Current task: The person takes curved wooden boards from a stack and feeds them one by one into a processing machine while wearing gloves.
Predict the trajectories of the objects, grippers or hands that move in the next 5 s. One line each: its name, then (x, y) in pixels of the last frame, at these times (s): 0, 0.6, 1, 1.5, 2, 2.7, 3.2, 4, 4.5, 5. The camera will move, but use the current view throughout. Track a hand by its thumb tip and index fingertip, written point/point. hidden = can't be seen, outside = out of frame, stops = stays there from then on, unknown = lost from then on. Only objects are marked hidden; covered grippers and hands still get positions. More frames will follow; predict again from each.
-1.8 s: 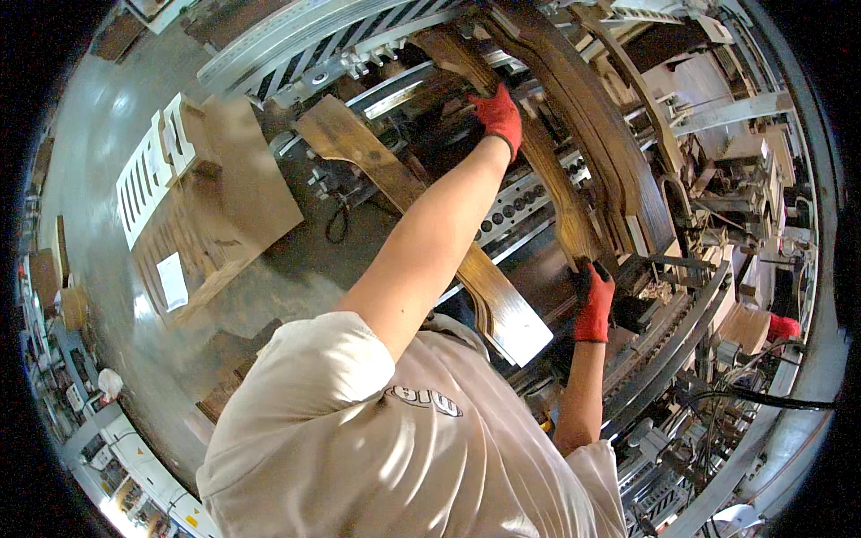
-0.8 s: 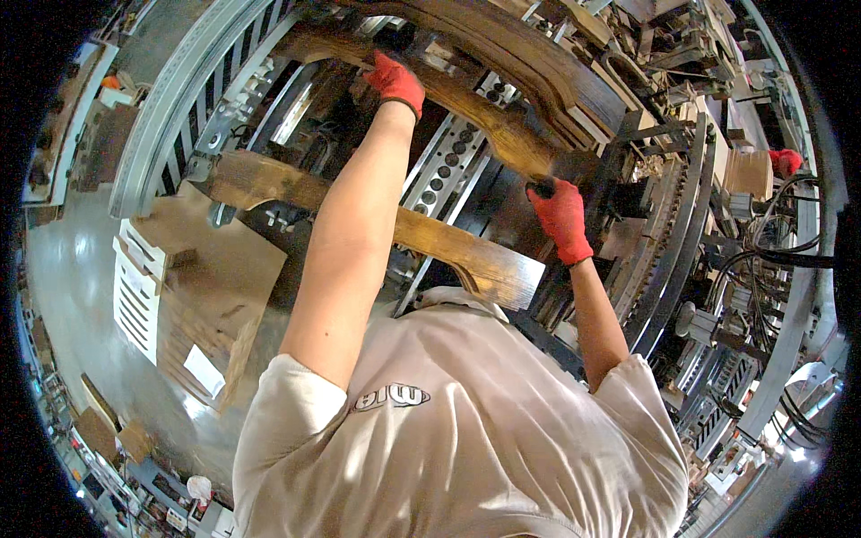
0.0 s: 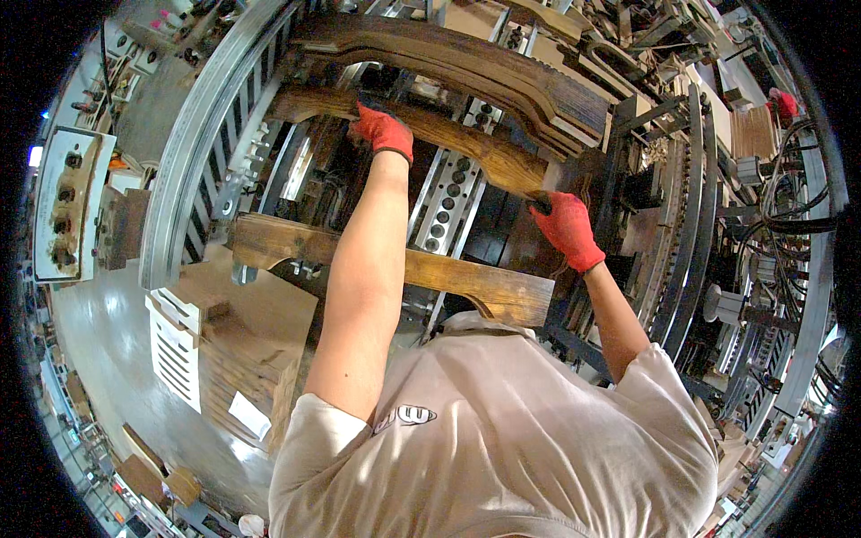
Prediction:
curved dark wooden board: (425, 125) (426, 117) (422, 120) (426, 115) (436, 116) (429, 117) (429, 118) (429, 122) (423, 115) (403, 113)
left hand: (368, 97)/(367, 104) (367, 97)/(360, 114) (357, 104)/(358, 110) (378, 98)/(366, 100) (372, 94)/(378, 102) (368, 96)/(366, 103) (371, 97)/(364, 108) (370, 101)/(363, 116) (371, 93)/(377, 100) (355, 102)/(379, 79)
right hand: (534, 210)/(544, 196) (532, 206)/(548, 196) (533, 202)/(543, 188) (533, 203)/(547, 186) (540, 202)/(549, 185) (538, 204)/(556, 189) (538, 204)/(555, 189) (542, 214)/(554, 194) (434, 146)/(433, 116) (430, 136)/(420, 113)

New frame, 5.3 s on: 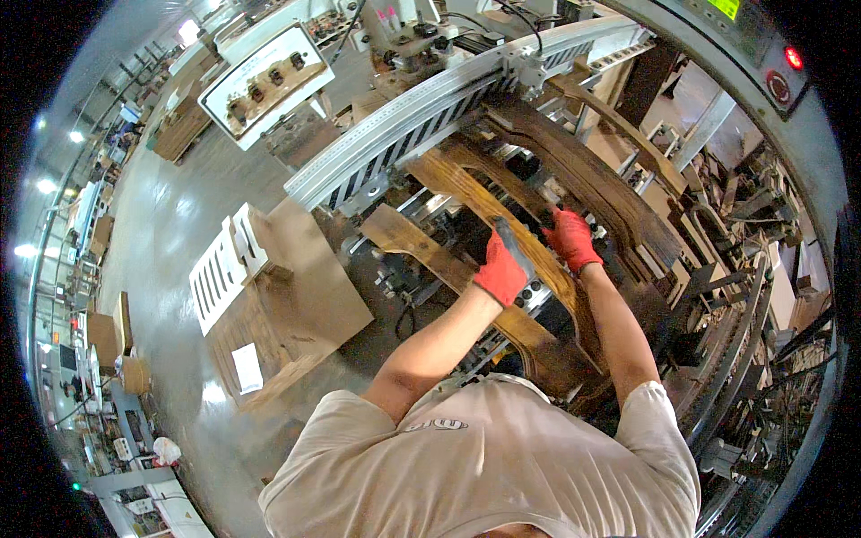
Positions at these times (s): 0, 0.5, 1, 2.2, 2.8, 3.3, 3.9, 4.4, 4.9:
curved dark wooden board: (523, 242) (529, 207) (568, 226) (559, 240) (561, 245) (589, 166) (576, 159) (575, 152) (575, 152)
curved dark wooden board: (460, 280) (460, 280) (460, 280) (460, 280) (460, 280) (460, 280) (460, 280) (470, 272) (525, 196)
left hand: (497, 218)/(522, 219) (479, 227)/(492, 212) (479, 237)/(435, 179) (459, 229)/(435, 201) (459, 256)/(463, 224) (435, 251)/(418, 229) (438, 285)/(414, 270) (462, 280)/(416, 268) (523, 184)/(492, 182)
right hand: (546, 232)/(550, 209) (573, 303)/(590, 249) (612, 322)/(629, 274) (617, 313)/(633, 270) (621, 325)/(639, 279) (613, 214)/(634, 185) (593, 177)/(607, 151) (508, 313)/(517, 279) (554, 237)/(565, 211)

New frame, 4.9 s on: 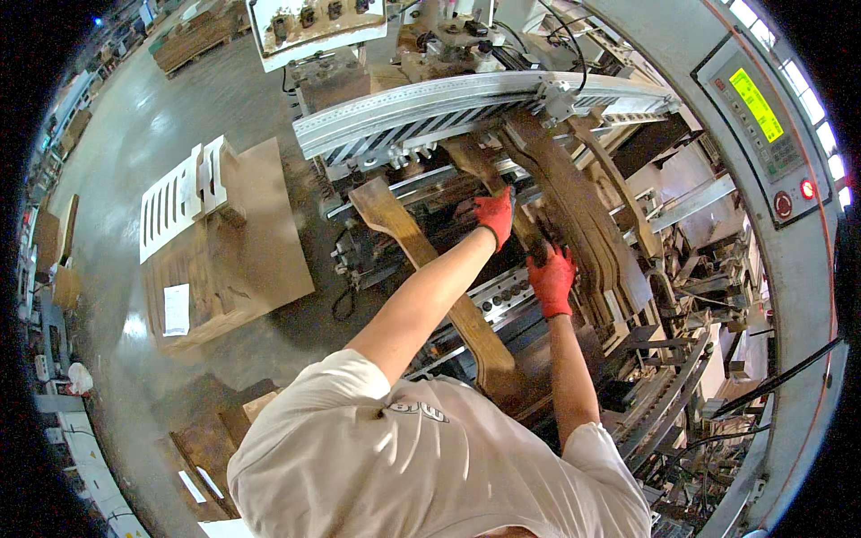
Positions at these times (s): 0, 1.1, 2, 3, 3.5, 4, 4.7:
curved dark wooden board: (521, 222) (526, 235) (531, 237) stops
left hand: (521, 211)/(492, 198) (516, 196)/(493, 200) (515, 187)/(500, 198) (508, 185)/(502, 190) stops
right hand: (537, 267)/(554, 247) (573, 327)/(568, 324) stops

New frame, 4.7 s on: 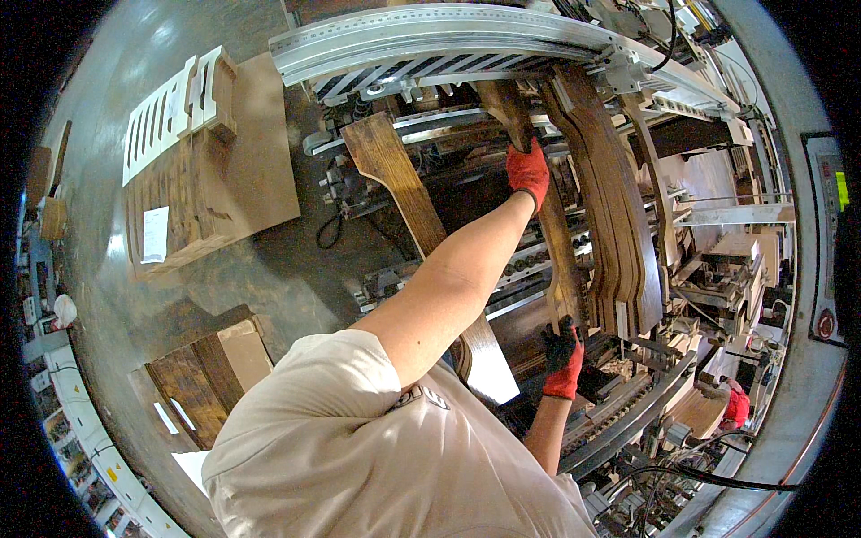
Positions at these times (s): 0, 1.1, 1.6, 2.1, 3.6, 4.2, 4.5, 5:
curved dark wooden board: (552, 215) (552, 215) (543, 200) (536, 191) (560, 313) (620, 242) (639, 201) (624, 189)
curved dark wooden board: (430, 238) (430, 238) (430, 238) (430, 238) (430, 238) (430, 238) (430, 238) (440, 268)
left hand: (532, 138)/(520, 139) (532, 137)/(518, 140) (523, 136)/(509, 141) (511, 132)/(517, 144) (584, 266)/(545, 114) (476, 211)/(431, 139) (443, 250)/(404, 199) (409, 243)/(361, 207)
right hand: (574, 323)/(564, 317) (573, 326)/(570, 319) (551, 281)/(581, 266) (541, 228)/(558, 214) (562, 375)/(564, 351) (611, 306)/(634, 290) (639, 221)/(657, 212) (460, 314)/(484, 275)

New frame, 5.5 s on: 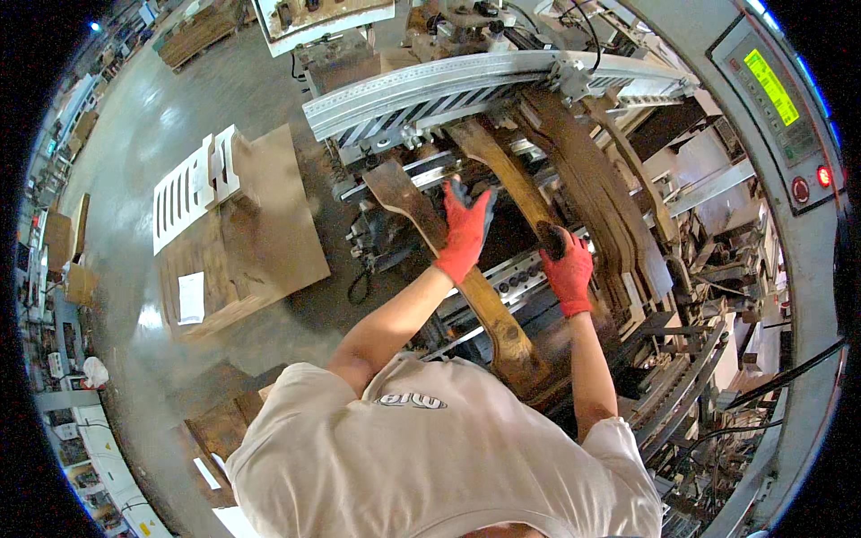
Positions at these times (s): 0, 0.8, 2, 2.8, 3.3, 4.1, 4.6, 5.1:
curved dark wooden board: (531, 202) (540, 216) (537, 219) (551, 223) (535, 224) (523, 222) (526, 221) (508, 217)
left hand: (491, 195)/(456, 180) (513, 169)/(488, 163) (509, 157)/(498, 160) (517, 158)/(504, 158) (511, 161)/(497, 163) (494, 194)/(492, 177) (500, 184)/(502, 171) (498, 156)/(497, 158)
right hand: (544, 252)/(559, 229) (591, 290)/(592, 285) (587, 312)/(578, 307) (590, 305)/(581, 305) (587, 316)/(579, 310) (585, 294)/(583, 290) (591, 300)/(594, 294) (560, 305)/(592, 289)

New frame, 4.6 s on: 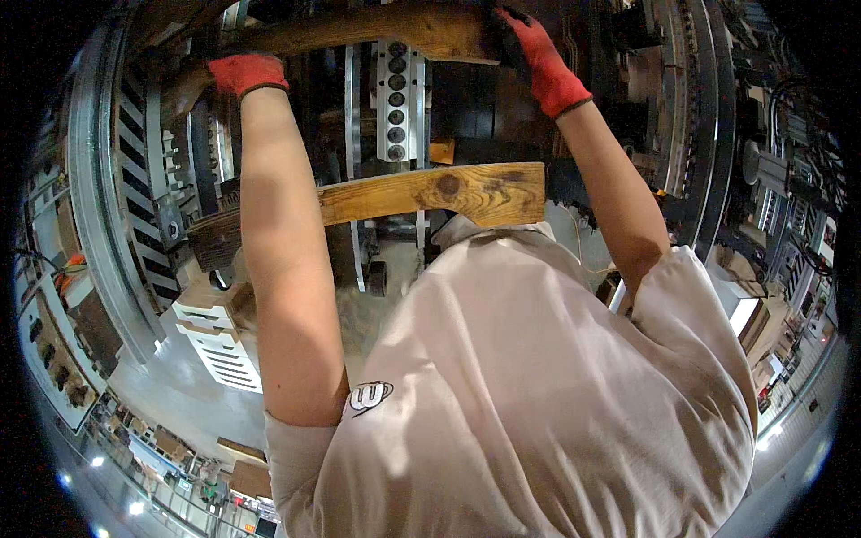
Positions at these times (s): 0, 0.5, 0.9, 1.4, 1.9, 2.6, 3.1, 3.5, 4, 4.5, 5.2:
curved dark wooden board: (339, 30) (322, 44) (299, 25) (284, 21) (287, 14) (290, 18) (329, 73) (211, 114) (226, 212) (234, 220) (231, 185)
left hand: (264, 62)/(252, 52) (228, 58)/(236, 53) (231, 42)/(235, 51) (218, 47)/(224, 53) (247, 19)/(244, 29) (257, 49)/(265, 13) (298, 95)/(320, 58) (210, 205)/(140, 189) (178, 383)/(125, 395) (191, 385)/(145, 356) (164, 288)/(147, 301)
right hand: (496, 11)/outside (462, 76)/(472, 17) (315, 40)/(300, 10) (306, 41)/(288, 14) (311, 38)/(299, 1) (312, 28)/(294, 13) (332, 60)/(293, 23) (452, 145)/(409, 36) (543, 177)/(525, 57) (510, 176)/(467, 63) (484, 159)/(467, 49)

